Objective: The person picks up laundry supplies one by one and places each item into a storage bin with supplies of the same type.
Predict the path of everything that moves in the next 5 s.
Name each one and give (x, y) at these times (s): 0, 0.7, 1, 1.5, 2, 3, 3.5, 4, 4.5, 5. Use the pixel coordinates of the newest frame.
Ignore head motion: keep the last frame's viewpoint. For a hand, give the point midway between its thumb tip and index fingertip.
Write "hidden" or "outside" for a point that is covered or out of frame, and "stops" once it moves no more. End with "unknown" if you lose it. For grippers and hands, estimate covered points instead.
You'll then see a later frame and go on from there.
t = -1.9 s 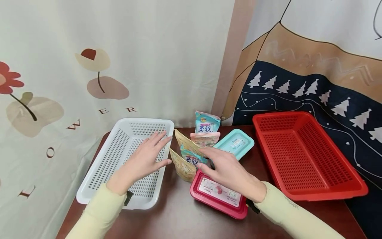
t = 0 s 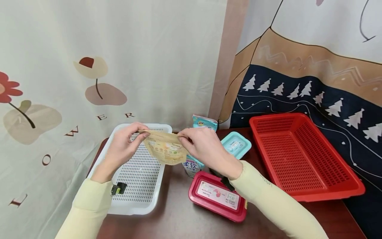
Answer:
yellow detergent pouch: (165, 147) (145, 133) (143, 132) (147, 139) (148, 141) stops
left hand: (143, 134) (120, 122) (118, 122) (126, 130) (127, 132) (143, 132) (160, 143) (171, 152) (178, 154) (183, 156)
right hand: (172, 138) (147, 121) (143, 121) (153, 129) (151, 134) (163, 122) (183, 132) (195, 151) (194, 161) (191, 163)

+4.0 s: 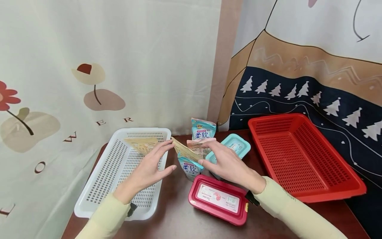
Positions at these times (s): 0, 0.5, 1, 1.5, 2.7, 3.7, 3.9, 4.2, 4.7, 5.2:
teal detergent pouch: (190, 169) (190, 169) (190, 167) (190, 168) (187, 168) (171, 159) (165, 155) (154, 151) (142, 148) (140, 152)
left hand: (169, 156) (177, 157) (182, 159) (181, 159) (174, 158) (155, 148) (149, 145) (135, 139) (122, 137) (121, 142)
right hand: (193, 154) (193, 164) (190, 166) (190, 167) (189, 161) (173, 148) (168, 143) (157, 138) (141, 135) (139, 142)

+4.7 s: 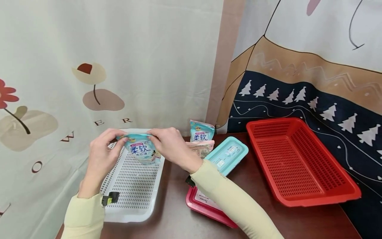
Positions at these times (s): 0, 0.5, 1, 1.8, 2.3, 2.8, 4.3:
teal detergent pouch: (141, 149) (140, 153) (142, 157) (143, 160) (143, 161) (134, 159) (134, 159)
left hand: (121, 137) (119, 143) (122, 148) (124, 152) (126, 152) (134, 149) (170, 149)
right hand: (140, 136) (137, 143) (139, 146) (144, 153) (143, 152) (166, 143) (188, 154)

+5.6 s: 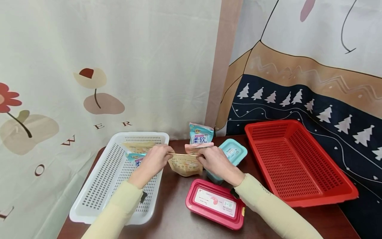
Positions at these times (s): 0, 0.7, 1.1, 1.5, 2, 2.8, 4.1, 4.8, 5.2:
yellow detergent pouch: (186, 165) (183, 163) (182, 162) (179, 161) (167, 164) (142, 166) (135, 169) (135, 171) (135, 176)
left hand: (168, 155) (165, 152) (163, 152) (157, 151) (144, 152) (115, 155) (108, 165) (112, 167) (116, 167)
right hand: (190, 158) (192, 155) (193, 153) (188, 151) (177, 153) (149, 157) (136, 163) stops

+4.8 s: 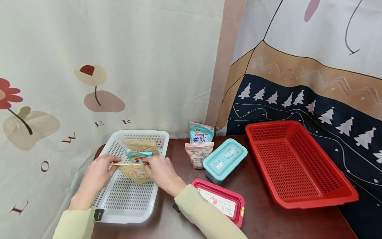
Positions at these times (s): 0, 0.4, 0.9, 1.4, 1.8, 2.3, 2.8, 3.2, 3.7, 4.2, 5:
yellow detergent pouch: (135, 172) (135, 180) stops
left hand: (112, 165) (117, 165) (126, 164) (143, 159) (154, 157) (175, 150) (181, 145) (184, 143) (188, 145) (188, 146) (185, 144)
right hand: (138, 163) (138, 164) (153, 163) (178, 156) (203, 158) (216, 152) (212, 143) (204, 143) (202, 144) (202, 146) (199, 145)

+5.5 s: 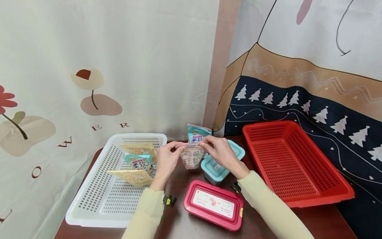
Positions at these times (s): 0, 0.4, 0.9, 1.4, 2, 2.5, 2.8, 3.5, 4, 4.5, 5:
pink detergent pouch: (192, 156) (193, 158) (191, 163) (187, 167) (167, 176) (148, 184) (141, 186) (133, 187) (135, 187) stops
left hand: (180, 145) (181, 146) (180, 147) (176, 151) (151, 162) (131, 172) (121, 174) (114, 178) stops
right hand: (196, 145) (197, 147) (198, 149) (194, 157) (171, 167) (153, 175) (143, 176) (134, 178) (135, 177) (135, 177) (141, 172)

